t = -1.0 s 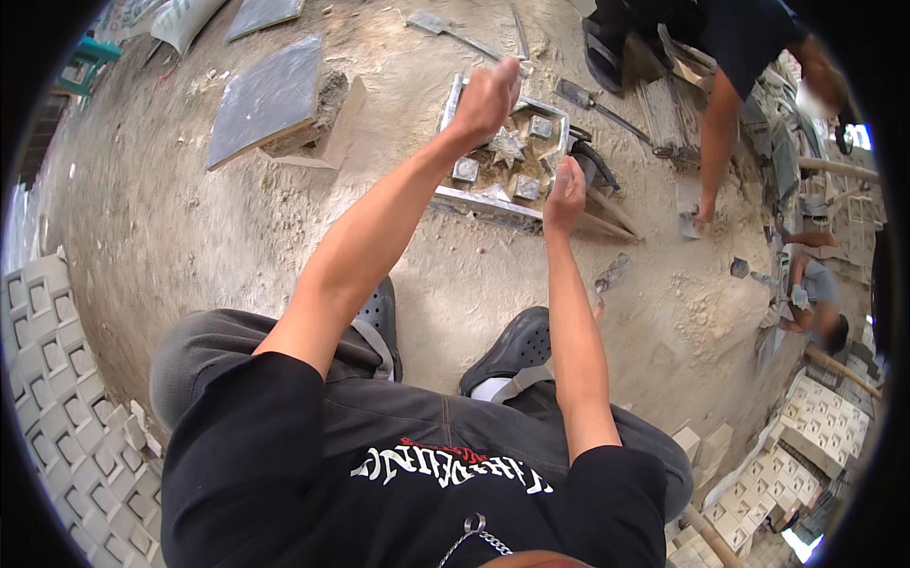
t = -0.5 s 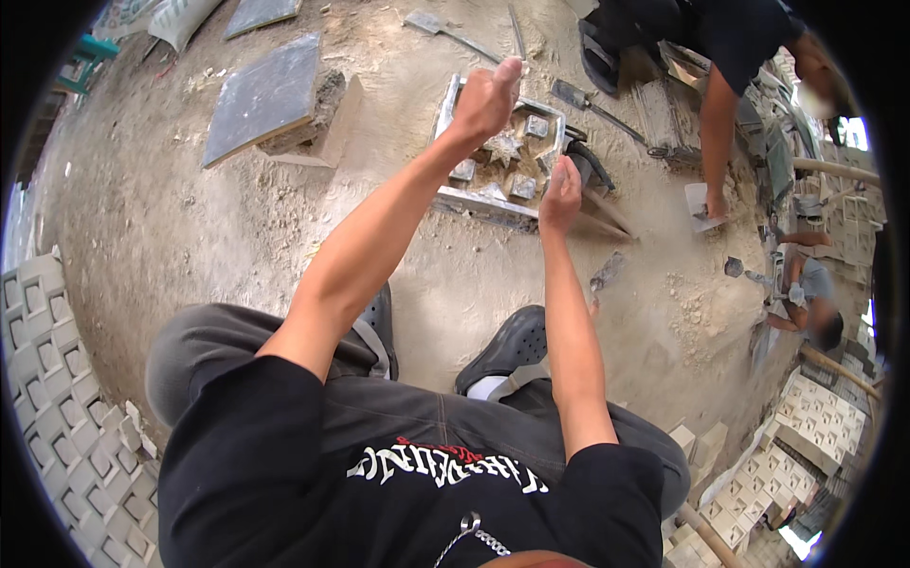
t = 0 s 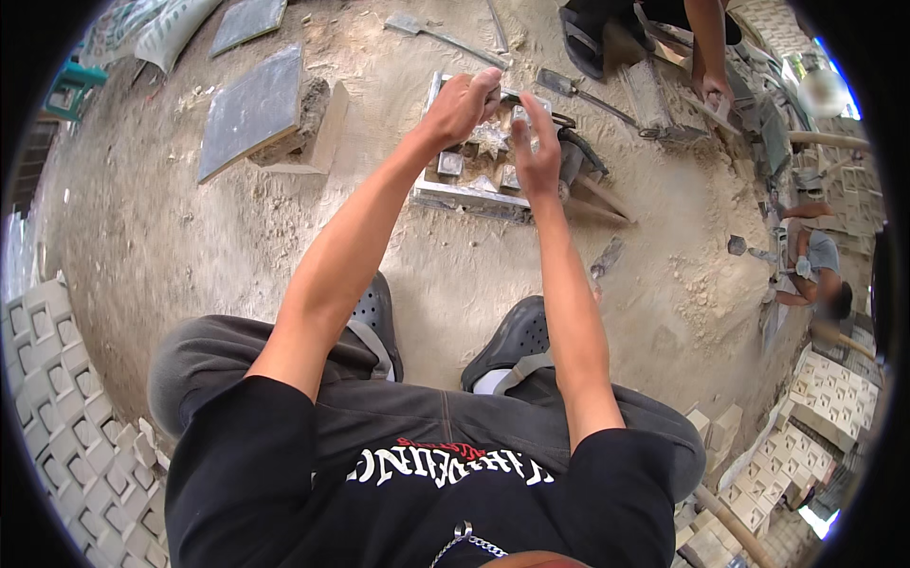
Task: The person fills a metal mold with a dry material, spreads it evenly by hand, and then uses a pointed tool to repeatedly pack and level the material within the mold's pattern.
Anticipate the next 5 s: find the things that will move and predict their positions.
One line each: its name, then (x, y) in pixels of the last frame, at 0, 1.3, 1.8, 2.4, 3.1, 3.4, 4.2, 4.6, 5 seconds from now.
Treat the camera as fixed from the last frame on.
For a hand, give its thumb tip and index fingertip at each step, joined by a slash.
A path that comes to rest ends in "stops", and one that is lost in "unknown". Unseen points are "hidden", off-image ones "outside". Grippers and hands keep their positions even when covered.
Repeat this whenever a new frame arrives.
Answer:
wooden-handled tamping tool: hidden (468, 136) (463, 130) (467, 132) (494, 138) (484, 138) (487, 149) (490, 130) (488, 151)
left hand: (500, 72)/(491, 107) (443, 115)/(449, 118) (439, 115)/(446, 115) (438, 110)/(444, 113) (440, 111)/(447, 114) (440, 114)/(438, 113) stops
right hand: (523, 117)/(530, 100) (505, 92)/(498, 133) (472, 79)/(463, 124) (488, 82)/(473, 125) (500, 99)/(512, 146) (469, 117)/(492, 156) (456, 142)/(488, 169) (468, 110)/(496, 149) (473, 130)/(488, 171)

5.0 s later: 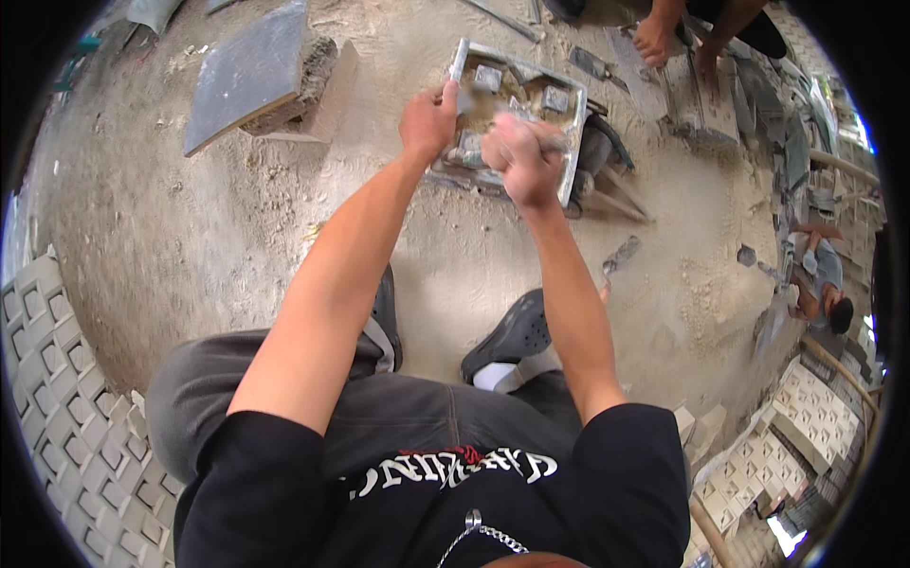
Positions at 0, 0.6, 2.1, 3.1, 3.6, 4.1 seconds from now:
wooden-handled tamping tool: (518, 145) (539, 136) (562, 133) (502, 89) (560, 107) (535, 116)
left hand: (454, 85)/(449, 90) (454, 84)/(446, 82) (447, 83)/(439, 83) (435, 82)/(434, 82) (421, 100)/(434, 108) (433, 104)/(435, 109)
right hand: (502, 120)/(514, 167) (559, 95)/(549, 132) (575, 97)/(572, 144) (474, 73)/(507, 105) (603, 71)/(574, 105) (577, 89)/(558, 123)

